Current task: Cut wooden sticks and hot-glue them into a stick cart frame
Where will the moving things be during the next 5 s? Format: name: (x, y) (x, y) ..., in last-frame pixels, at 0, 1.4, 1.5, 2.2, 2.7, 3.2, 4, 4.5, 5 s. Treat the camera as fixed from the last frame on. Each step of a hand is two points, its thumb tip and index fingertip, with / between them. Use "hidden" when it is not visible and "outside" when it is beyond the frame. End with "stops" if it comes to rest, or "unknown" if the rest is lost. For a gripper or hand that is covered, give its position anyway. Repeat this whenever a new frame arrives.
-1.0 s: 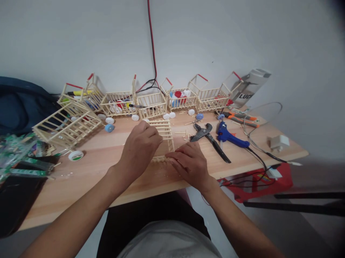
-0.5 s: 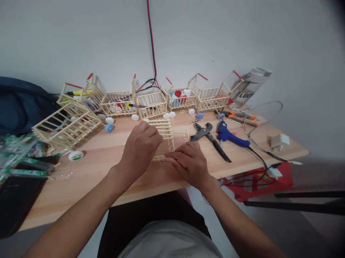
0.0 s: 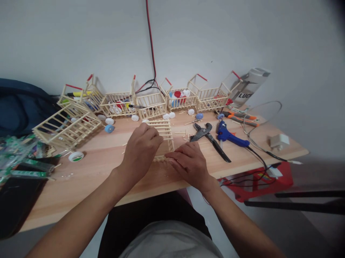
blue hot glue gun: (227, 135) (226, 135) (226, 134) (257, 123) (204, 140) (200, 140) stops
right hand: (169, 159)/(166, 157) (233, 140)/(234, 133) (233, 141)/(234, 134) (243, 130)/(239, 133) (206, 146)/(198, 154) (202, 147)/(196, 155) (202, 148)/(196, 154) (202, 148)/(199, 158) (201, 148)/(199, 157)

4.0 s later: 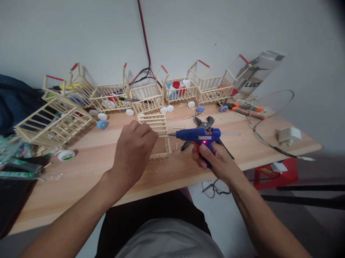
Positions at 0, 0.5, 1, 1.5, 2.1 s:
blue hot glue gun: (198, 137) (198, 137) (199, 137) (199, 137) (206, 141)
short wooden stick: (161, 136) (161, 136) (162, 135) (162, 134) (119, 116)
left hand: (155, 136)/(155, 143) (154, 136)/(154, 143) (154, 135)/(156, 142) (154, 136)/(156, 143) (123, 117)/(129, 117)

